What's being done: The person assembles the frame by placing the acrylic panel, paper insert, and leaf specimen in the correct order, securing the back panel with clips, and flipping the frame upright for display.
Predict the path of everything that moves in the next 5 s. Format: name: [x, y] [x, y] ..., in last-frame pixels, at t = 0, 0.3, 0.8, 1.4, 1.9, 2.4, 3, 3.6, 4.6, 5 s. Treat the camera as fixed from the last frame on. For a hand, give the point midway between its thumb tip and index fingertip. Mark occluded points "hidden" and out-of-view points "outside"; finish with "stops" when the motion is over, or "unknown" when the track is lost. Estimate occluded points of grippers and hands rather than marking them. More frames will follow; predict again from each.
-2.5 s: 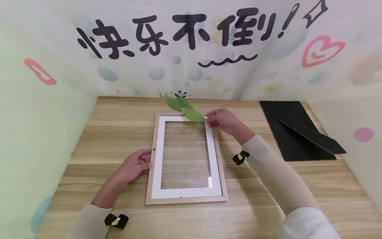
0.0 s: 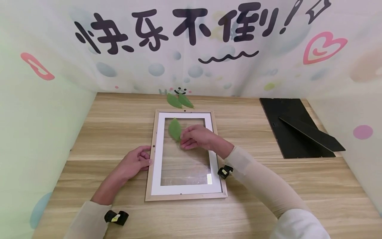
right hand: [181, 138] [179, 140] [175, 142] [175, 146] [173, 146] [182, 119] [193, 101] [196, 100] [192, 105] [193, 104]

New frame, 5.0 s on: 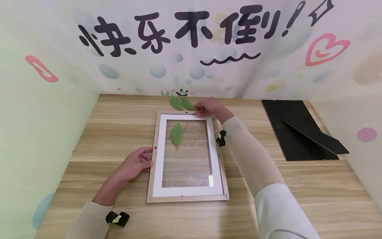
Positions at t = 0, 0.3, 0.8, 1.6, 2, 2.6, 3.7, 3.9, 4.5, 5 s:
green leaf: [187, 104] [189, 104] [189, 96] [191, 108] [194, 117] [198, 129] [194, 133] stops
right hand: [195, 106] [195, 105] [197, 104] [202, 115] [205, 123] [207, 133] [199, 142] [199, 142] [196, 144] [197, 133]

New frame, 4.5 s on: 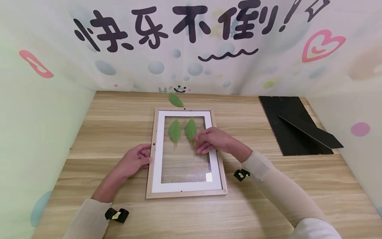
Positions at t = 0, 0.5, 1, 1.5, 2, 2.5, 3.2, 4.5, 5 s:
green leaf: [175, 100] [175, 100] [175, 100] [175, 100] [175, 100] [175, 100] [175, 99] [190, 99] [191, 108]
right hand: [194, 141] [196, 130] [197, 107] [191, 100] [186, 102] [183, 105] [184, 103] [198, 109] [200, 117]

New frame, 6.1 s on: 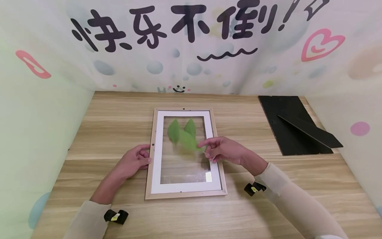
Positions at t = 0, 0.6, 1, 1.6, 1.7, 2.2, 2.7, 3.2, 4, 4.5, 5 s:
green leaf: [187, 141] [187, 149] [187, 151] [188, 153] [188, 153] [185, 155] stops
right hand: [202, 151] [201, 158] [201, 159] [201, 162] [200, 162] [193, 170] [188, 171] [196, 154] [238, 121] [265, 120] [284, 126]

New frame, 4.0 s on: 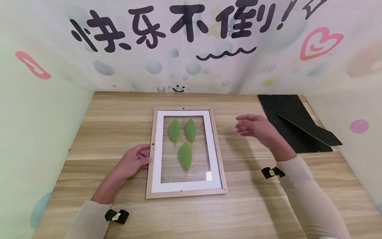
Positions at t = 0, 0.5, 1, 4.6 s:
right hand: [237, 120] [265, 119] [283, 125] [321, 137]

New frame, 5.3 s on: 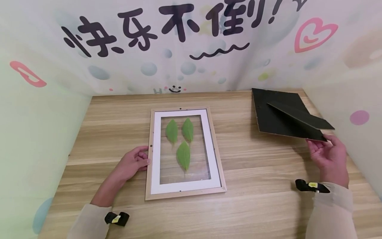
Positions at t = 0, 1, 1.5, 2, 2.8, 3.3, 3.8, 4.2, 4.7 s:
black back panel with stand: [284, 115] [272, 120] hidden hidden [210, 130] [195, 139] [188, 144] [186, 144] [183, 145]
right hand: [320, 133] [299, 140] unknown

